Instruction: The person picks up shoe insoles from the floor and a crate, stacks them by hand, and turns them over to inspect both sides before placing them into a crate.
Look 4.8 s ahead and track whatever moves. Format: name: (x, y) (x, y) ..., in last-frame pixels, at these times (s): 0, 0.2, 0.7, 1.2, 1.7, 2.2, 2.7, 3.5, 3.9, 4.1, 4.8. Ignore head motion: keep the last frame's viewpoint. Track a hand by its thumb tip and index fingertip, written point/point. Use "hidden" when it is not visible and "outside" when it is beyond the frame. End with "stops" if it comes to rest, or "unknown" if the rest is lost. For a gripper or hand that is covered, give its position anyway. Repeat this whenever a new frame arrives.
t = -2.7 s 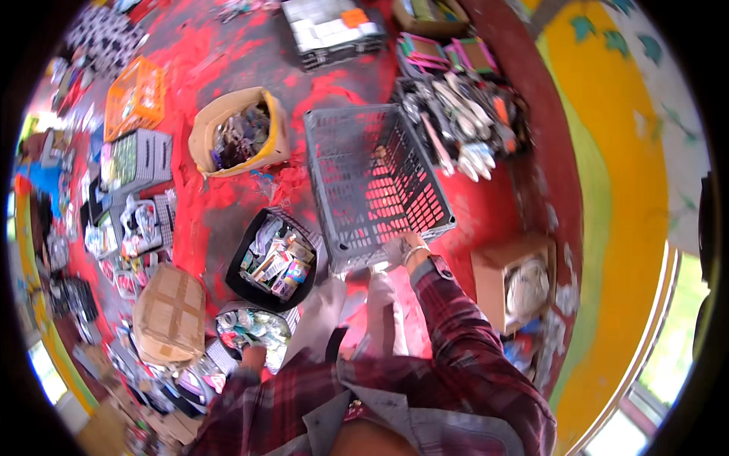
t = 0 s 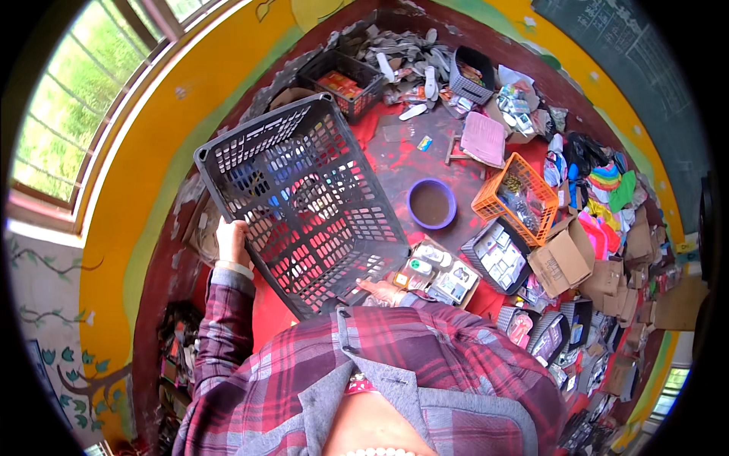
empty black plastic crate: (302, 205) (322, 140) (324, 60) (337, 19) (356, 8) (372, 27) (378, 56) (387, 103) (395, 125) stops
grey cleaning cloth: hidden (435, 249) (486, 212) (475, 121) (459, 52) (419, 38) (398, 79) (414, 105) (405, 108) (387, 110) (408, 108)
left hand: (246, 225)/(242, 208) (259, 149)/(258, 140) (277, 66)/(275, 58) (298, 31)/(294, 26) (329, 35)/(317, 32) (364, 85)/(347, 89) (393, 116)/(380, 124) (394, 154)/(380, 161) (388, 175)/(379, 177) (381, 173)/(374, 174) (376, 175)/(371, 176)
right hand: (359, 284)/(359, 288) (437, 234)/(432, 235) (492, 197)/(486, 197) (488, 114)/(481, 114) (464, 48)/(459, 51) (420, 29)/(415, 33) (404, 75)/(400, 78) (420, 104)/(416, 104) (409, 108)/(406, 107) (387, 109)/(384, 109) (413, 107)/(407, 107)

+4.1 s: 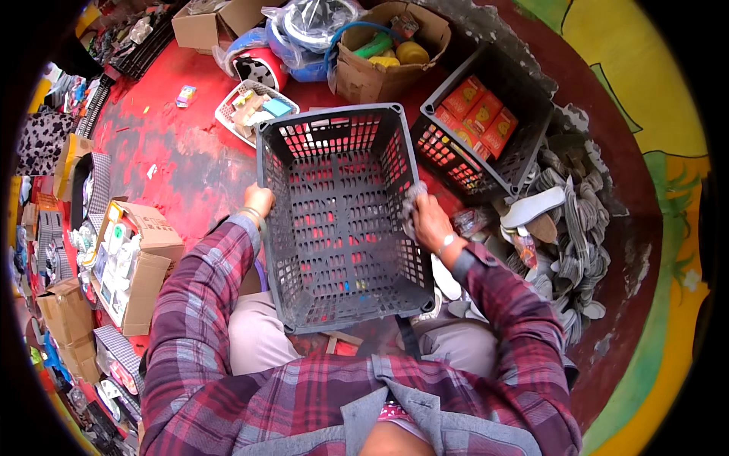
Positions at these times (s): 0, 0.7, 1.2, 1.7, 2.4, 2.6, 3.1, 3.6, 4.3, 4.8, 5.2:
empty black plastic crate: (342, 217) (341, 219) (342, 218) (336, 214) (346, 213) (336, 213) (338, 208) (327, 210) (331, 225) stops
grey cleaning cloth: (412, 207) (426, 264) (401, 161) (366, 106) (378, 112) (330, 111) (246, 138) (250, 150) (288, 321) (250, 164) (282, 298)
left hand: (269, 196)/(271, 185) (270, 189)/(273, 180) (268, 193)/(272, 184) (273, 194)/(276, 185) (276, 198)/(279, 186) (274, 195)/(276, 185) (279, 192)/(280, 185) (241, 224)/(262, 227) (161, 285)/(164, 264) (226, 300)/(229, 288) (229, 283)/(233, 273)
right hand: (415, 210)/(416, 202) (428, 275)/(427, 259) (406, 176)/(402, 166) (376, 107)/(370, 87) (372, 108)/(375, 99) (333, 110)/(333, 103) (253, 145)/(247, 142) (255, 150)/(245, 146) (293, 320)/(284, 319) (258, 166)/(246, 161) (286, 296)/(277, 298)

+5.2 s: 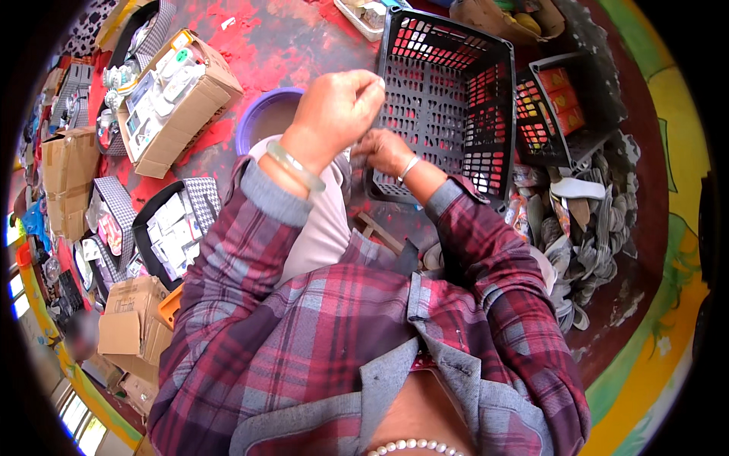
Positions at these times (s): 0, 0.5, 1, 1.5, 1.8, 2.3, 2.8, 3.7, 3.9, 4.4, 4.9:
grey cleaning cloth: (358, 157) (423, 194) (466, 202) (462, 186) (490, 171) (504, 159) (534, 109) hidden hidden (493, 43) (387, 4)
left hand: (382, 84)/(378, 83) (408, 86)/(403, 88) (416, 86)/(411, 90) (411, 84)/(405, 88) (474, 163)/(471, 125) (436, 110)/(445, 100) (448, 112)/(452, 107) (457, 136)/(469, 137) (458, 138)/(472, 139) (462, 146)/(477, 145) (458, 140)/(473, 141)
right hand: (363, 157)/(353, 155) (427, 207)/(423, 202) (468, 195)/(464, 190) (463, 187)/(460, 179) (515, 169)/(499, 161) (550, 166)/(537, 165) (561, 88)/(551, 97) (500, 40)/(502, 47) (504, 44)/(504, 52) (495, 42)/(499, 42) (397, 8)/(397, 5)

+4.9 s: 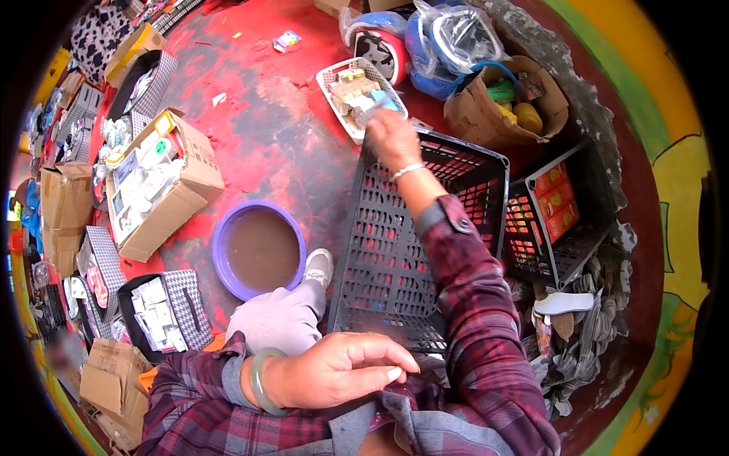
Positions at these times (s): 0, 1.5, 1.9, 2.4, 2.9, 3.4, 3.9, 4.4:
empty black plastic crate: (416, 239) (419, 269) (421, 279) (425, 291) (429, 319) (429, 319) (421, 262) (417, 252)
grey cleaning cloth: (370, 112) (356, 320) (387, 334) (442, 341) (493, 327) (449, 339) (480, 302) (497, 186)
left hand: (395, 376)/(415, 369) (300, 256)/(316, 243) (368, 256)/(383, 246) (400, 261)/(414, 252) (415, 255)/(426, 249) (403, 256)/(415, 250) (388, 290)/(404, 282) (377, 333)/(394, 324)
right hand: (380, 118)/(382, 113) (329, 349)/(324, 340) (404, 352)/(393, 335) (454, 356)/(448, 339) (491, 335)/(500, 323) (460, 338)/(461, 333) (479, 307)/(488, 301) (492, 190)/(500, 190)

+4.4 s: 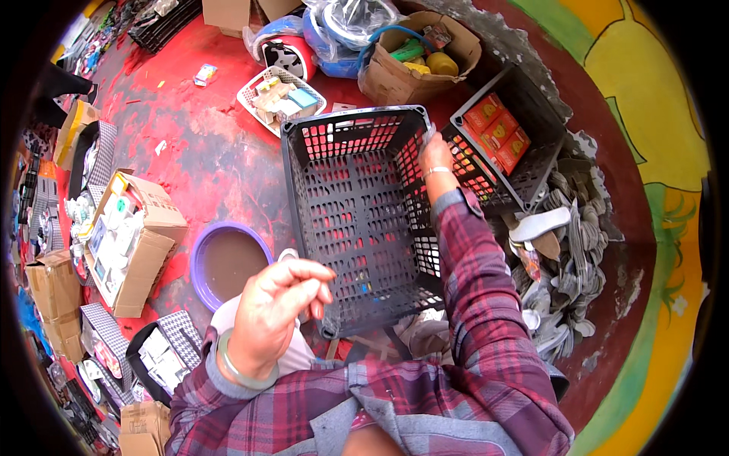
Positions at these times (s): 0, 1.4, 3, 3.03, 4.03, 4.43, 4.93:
empty black plastic crate: (367, 219) (367, 213) (372, 235) stops
grey cleaning cloth: (428, 136) (286, 132) (363, 316) (385, 304) (381, 306) (391, 272) (371, 324)
left hand: (311, 284)/(327, 273) (268, 286)/(282, 274) (223, 235)/(234, 215) (225, 234)/(236, 216) (254, 233)/(267, 219) (269, 218)/(280, 205) (367, 307)/(379, 283)
right hand: (425, 140)/(433, 139) (295, 148)/(277, 136) (386, 322)/(374, 313) (403, 317)/(396, 309) (371, 305)/(377, 299) (401, 274)/(385, 258) (391, 347)/(390, 322)

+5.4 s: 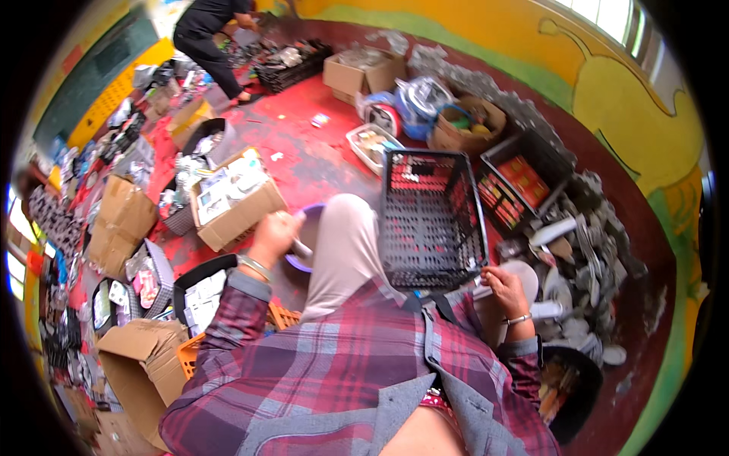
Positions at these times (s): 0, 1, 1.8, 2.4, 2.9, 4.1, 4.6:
stack of white and grey insoles: hidden hidden hidden hidden hidden (596, 254) (588, 240)
left hand: (307, 220)/(302, 225) (391, 290)/(387, 285) (470, 333)/(472, 326) (466, 324)/(462, 315) (468, 310)/(473, 312) unknown
right hand: (487, 276)/(483, 272) (521, 303)/(530, 283) (511, 338)/(516, 343) (481, 320)/(485, 312) (479, 314)/(475, 310) (582, 268)/(581, 270) (593, 260)/(592, 264)

